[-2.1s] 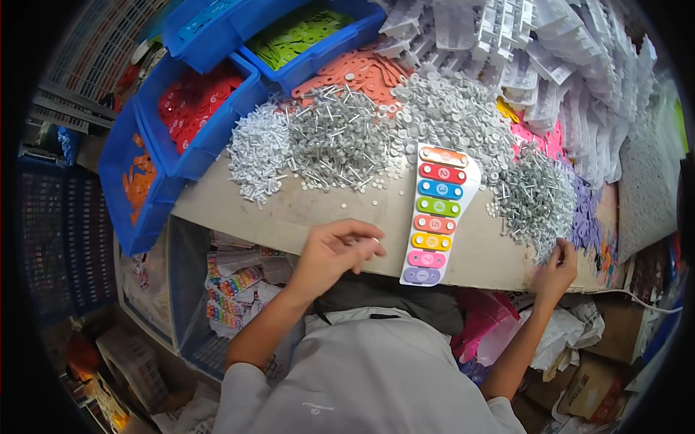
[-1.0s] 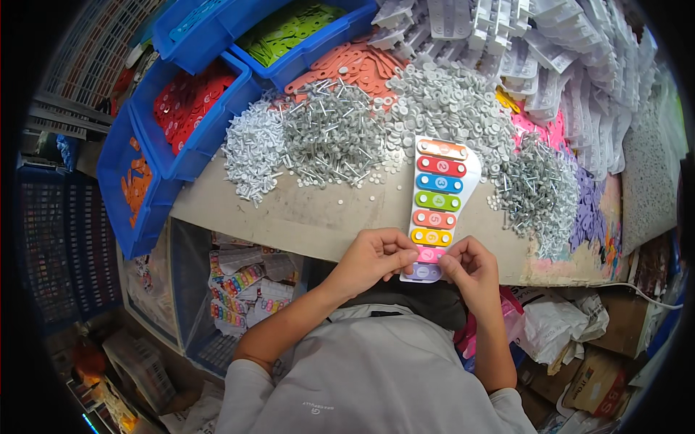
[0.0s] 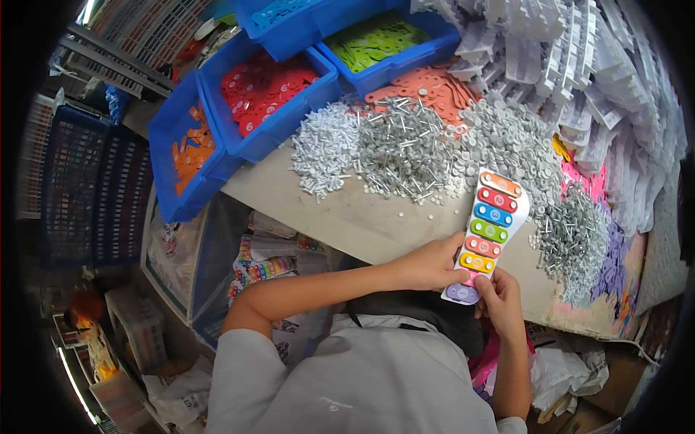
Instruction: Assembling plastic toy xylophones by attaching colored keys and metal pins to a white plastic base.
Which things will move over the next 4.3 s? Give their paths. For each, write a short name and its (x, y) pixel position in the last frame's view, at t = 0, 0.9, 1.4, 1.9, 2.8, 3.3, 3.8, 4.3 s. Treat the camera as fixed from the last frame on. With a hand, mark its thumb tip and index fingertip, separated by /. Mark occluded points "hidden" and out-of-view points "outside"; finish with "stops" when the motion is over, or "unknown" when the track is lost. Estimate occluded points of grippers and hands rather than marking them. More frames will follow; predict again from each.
left hand: (474, 275)/(475, 245) (333, 180)/(332, 174) (428, 259)/(428, 255) (444, 290)/(449, 290) (439, 287)/(438, 286) (439, 285)/(433, 280) (451, 290)/(448, 272) (454, 290)/(452, 271)
right hand: (477, 276)/(473, 282) (577, 286)/(579, 286) (520, 280)/(521, 275) (521, 284)/(523, 281) (569, 313)/(572, 314) (572, 303)/(575, 301) (476, 296)/(478, 297) (474, 292)/(479, 294)

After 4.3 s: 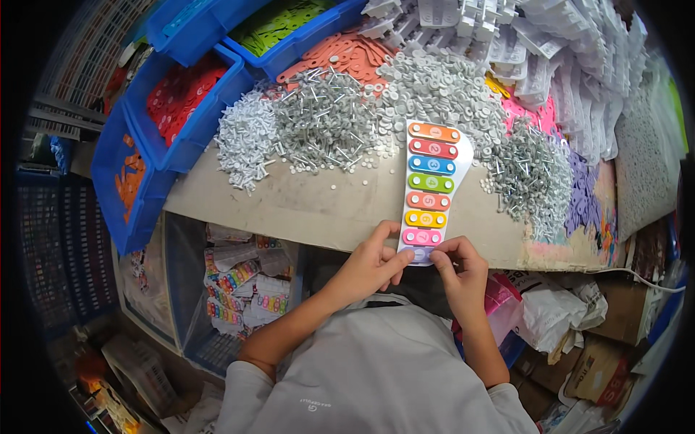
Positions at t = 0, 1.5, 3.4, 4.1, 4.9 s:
toy xylophone with colored keys: (431, 193) (282, 307) hidden hidden hidden
white plastic xylophone base: hidden hidden outside (578, 5) (407, 232)
left hand: (412, 254)/(406, 234) (270, 296)/(277, 295) (377, 224)/(381, 218) (371, 221)/(374, 211) (401, 230)/(397, 201)
right hand: (434, 252)/(441, 252) (374, 252)/(368, 240) outside/(510, 2) (595, 84)/(595, 78) (486, 192)/(491, 190)

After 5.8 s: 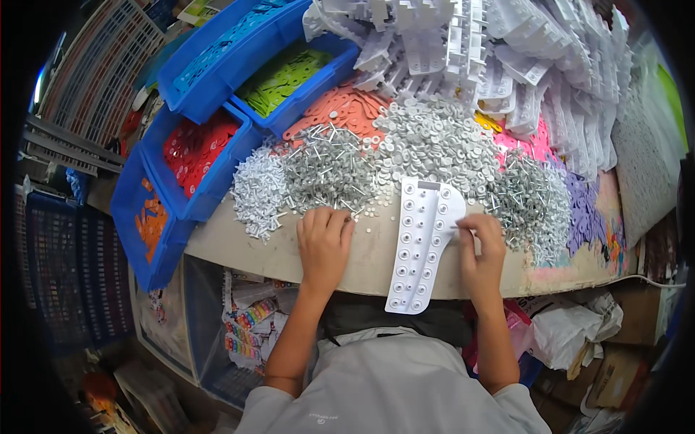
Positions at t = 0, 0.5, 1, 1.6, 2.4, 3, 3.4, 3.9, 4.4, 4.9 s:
left hand: (350, 224)/(346, 216) (354, 226)/(352, 218) (358, 220)/(357, 215) (419, 207)/(424, 199) (423, 215)/(426, 210) (358, 182)/(360, 181) (363, 182)/(366, 177) (402, 226)/(403, 216) (416, 239)/(415, 231) (423, 247)/(424, 240)
right hand: (468, 229)/(467, 223) (435, 192)/(435, 177) (434, 199)/(433, 191) (443, 225)/(448, 209) (501, 215)/(500, 208) (495, 211)/(494, 207) (494, 209)/(494, 203) (433, 228)/(434, 221) (478, 212)/(483, 208) (495, 202)/(500, 205)

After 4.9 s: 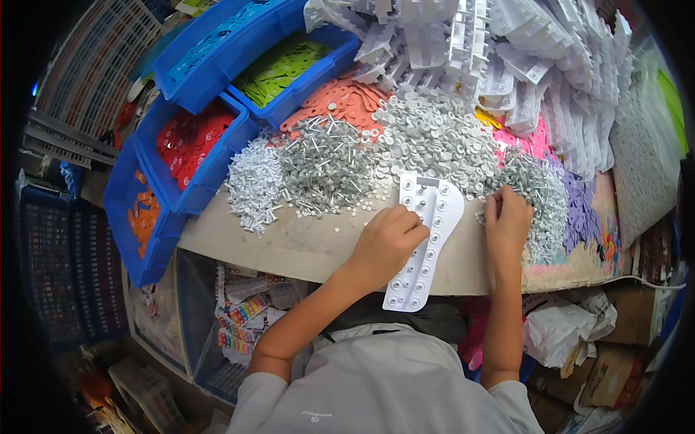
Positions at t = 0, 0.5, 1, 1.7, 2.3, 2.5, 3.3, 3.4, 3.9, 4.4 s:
left hand: (420, 242)/(422, 235) (360, 201)/(352, 199) (364, 227)/(364, 211) (412, 264)/(409, 257) (362, 225)/(358, 219) (345, 213)/(338, 210) (395, 290)/(394, 285) (398, 294)/(397, 290) (402, 300)/(403, 296) (404, 300)/(405, 295)
right hand: (493, 198)/(498, 201) (456, 234)/(458, 228) (426, 254)/(428, 249) (500, 221)/(505, 218) (497, 218)/(501, 216) (498, 219)/(501, 216) (418, 286)/(414, 274) (417, 285)/(415, 276) (422, 288)/(418, 281) (421, 285)/(419, 280)

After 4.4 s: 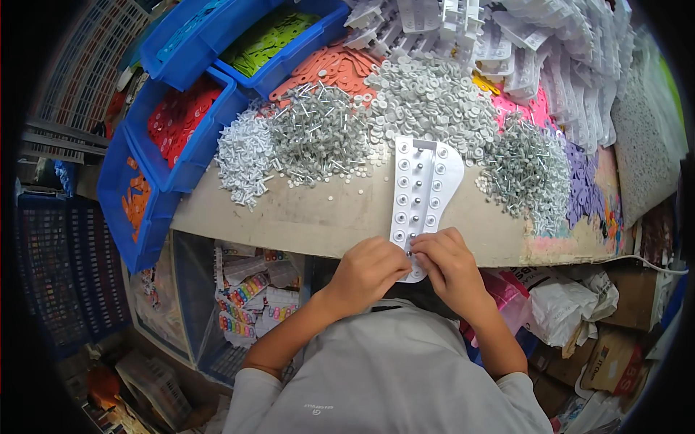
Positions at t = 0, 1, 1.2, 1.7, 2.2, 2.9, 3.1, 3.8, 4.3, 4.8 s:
left hand: (403, 272)/(404, 267) (402, 285)/(403, 271) (406, 285)/(405, 268) (388, 135)/(388, 134) (382, 138)/(382, 133) (375, 156)/(377, 155) (375, 158)/(376, 158) (371, 159)/(372, 158) (404, 149)/(401, 145) (405, 152)/(401, 148)
right hand: (421, 256)/(419, 250) (478, 171)/(480, 169) (472, 163)/(475, 161) (468, 168)/(472, 163) (450, 154)/(451, 150) stops

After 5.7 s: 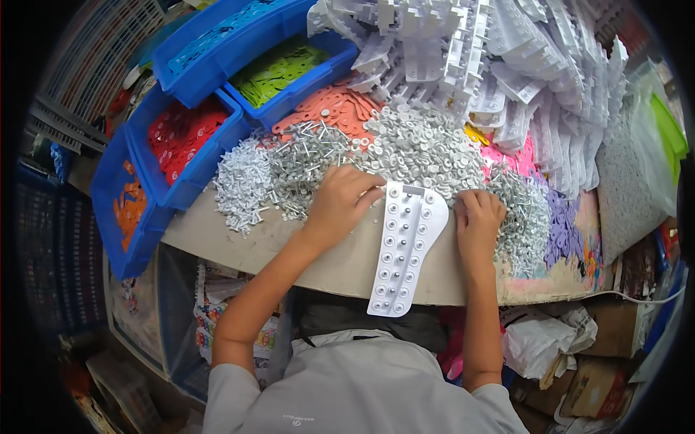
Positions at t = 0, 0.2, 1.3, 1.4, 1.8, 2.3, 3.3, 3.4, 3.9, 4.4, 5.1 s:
left hand: (378, 194)/(375, 190) (389, 203)/(388, 198) (385, 187)/(384, 182) (384, 188)/(384, 183) (380, 187)/(380, 180) (395, 227)/(395, 222) (367, 177)/(369, 176) (367, 177)/(369, 175) (372, 174)/(373, 171) (389, 232)/(387, 229) (391, 249)/(389, 241)
right hand: (465, 205)/(464, 198) (466, 208)/(467, 202) (439, 221)/(443, 214) (458, 217)/(462, 210) (458, 201)/(461, 196) (429, 231)/(431, 227) (463, 210)/(466, 206) (462, 209)/(465, 205) (461, 214)/(464, 210) (427, 249)/(429, 244) (424, 249)/(429, 244)

